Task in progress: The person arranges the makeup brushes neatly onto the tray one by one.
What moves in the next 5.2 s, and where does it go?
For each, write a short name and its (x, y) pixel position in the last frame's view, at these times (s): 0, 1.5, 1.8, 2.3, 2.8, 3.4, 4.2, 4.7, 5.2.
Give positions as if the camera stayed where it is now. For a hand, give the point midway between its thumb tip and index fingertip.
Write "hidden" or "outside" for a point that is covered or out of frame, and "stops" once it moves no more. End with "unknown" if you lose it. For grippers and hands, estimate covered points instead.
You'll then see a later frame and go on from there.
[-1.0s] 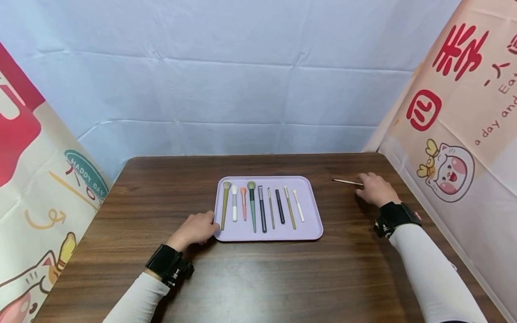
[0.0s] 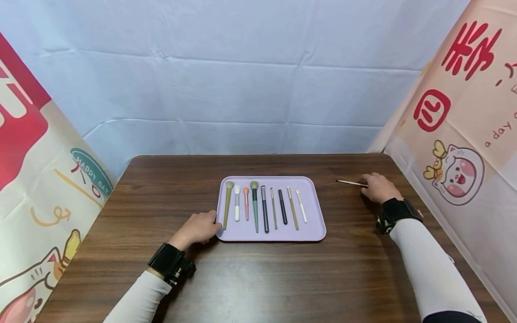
thin white makeup brush with metal ferrule: (355, 184) (355, 184) (356, 181) (354, 180) (344, 184) (327, 187) (310, 197) (307, 197) (306, 196)
right hand: (367, 184) (369, 186) (371, 184) (371, 187) (360, 191) (338, 195) (324, 203) (319, 206) (317, 208)

